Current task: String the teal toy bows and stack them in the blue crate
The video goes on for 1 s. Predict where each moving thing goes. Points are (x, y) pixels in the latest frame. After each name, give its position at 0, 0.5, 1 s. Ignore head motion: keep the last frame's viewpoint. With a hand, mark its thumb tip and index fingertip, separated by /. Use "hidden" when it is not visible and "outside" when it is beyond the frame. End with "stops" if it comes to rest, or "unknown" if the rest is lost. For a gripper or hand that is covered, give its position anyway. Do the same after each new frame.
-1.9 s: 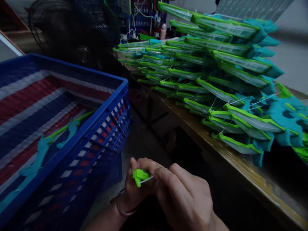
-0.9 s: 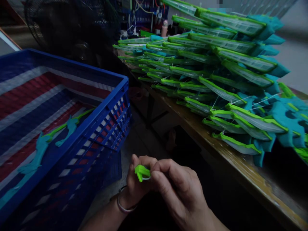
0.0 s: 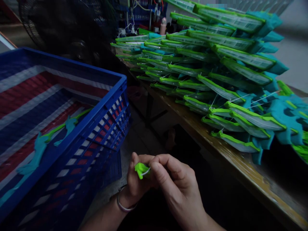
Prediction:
teal and green toy bow: (144, 178) (148, 170) (161, 172)
white bowstring: (146, 172) (144, 166) hidden
left hand: (136, 150)/(144, 178) (140, 150)/(150, 167) (158, 144)/(162, 154)
right hand: (153, 164)/(148, 172) (155, 163)/(150, 168) (161, 150)/(161, 151)

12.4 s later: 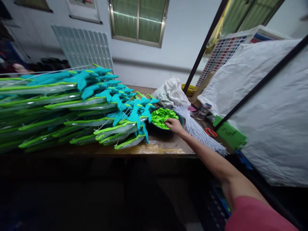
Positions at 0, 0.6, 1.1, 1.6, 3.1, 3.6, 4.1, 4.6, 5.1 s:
teal and green toy bow: hidden hidden (110, 145) (135, 176) (139, 196) (139, 195) (135, 197) (136, 196) (137, 193)
small green plastic cap: hidden hidden (159, 133) (139, 186) (139, 197) hidden hidden hidden hidden

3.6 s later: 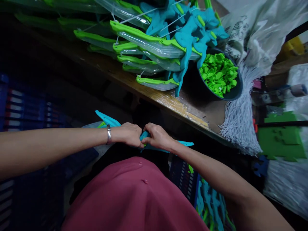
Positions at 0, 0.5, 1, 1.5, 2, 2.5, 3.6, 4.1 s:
teal and green toy bow: (144, 137) (141, 137) (141, 136) (143, 134) (143, 141) (140, 144) hidden (105, 114)
small green plastic cap: hidden hidden hidden hidden hidden hidden (225, 79) (115, 127)
left hand: (145, 147)/(136, 139) (142, 147)/(134, 140) (142, 147)/(134, 141) (142, 144)/(139, 138) (142, 147)/(140, 134) (140, 154)/(140, 129) unknown
right hand: (143, 141)/(144, 135) (138, 141)/(140, 133) (139, 141)/(141, 135) (141, 141)/(144, 135) (221, 68)/(214, 77) (206, 78)/(208, 78) (224, 71)/(226, 72) (122, 128)/(123, 119)

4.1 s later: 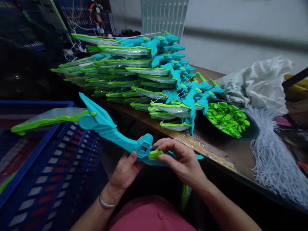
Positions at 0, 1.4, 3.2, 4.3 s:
teal and green toy bow: (143, 148) (150, 158) (148, 171) (149, 171)
small green plastic cap: (155, 154) (152, 162) (150, 172) (146, 175)
left hand: (136, 150)/(143, 138) (152, 164)/(151, 149) (145, 165)/(147, 150) (145, 164)/(144, 155)
right hand: (158, 155)/(159, 150) (151, 163)/(149, 146) (260, 154)/(259, 156) (199, 194)/(190, 187)

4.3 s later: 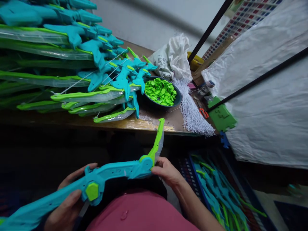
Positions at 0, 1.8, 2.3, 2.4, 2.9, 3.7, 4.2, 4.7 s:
teal and green toy bow: (92, 186) (149, 166) (133, 171) (130, 165) (101, 176) (103, 183) (104, 192) (102, 196)
small green plastic cap: (92, 191) hidden hidden hidden (103, 181) (103, 190) hidden hidden
white bowstring: hidden (179, 108) (179, 108) (179, 108) (167, 113) (126, 188) (162, 146) (166, 141)
right hand: (151, 169)/(146, 166) (140, 176)/(142, 160) (172, 119)/(168, 121) (175, 115)/(171, 113) (175, 117)/(172, 117) (145, 153)/(141, 155) (171, 128)/(171, 128) (162, 135)/(158, 134)

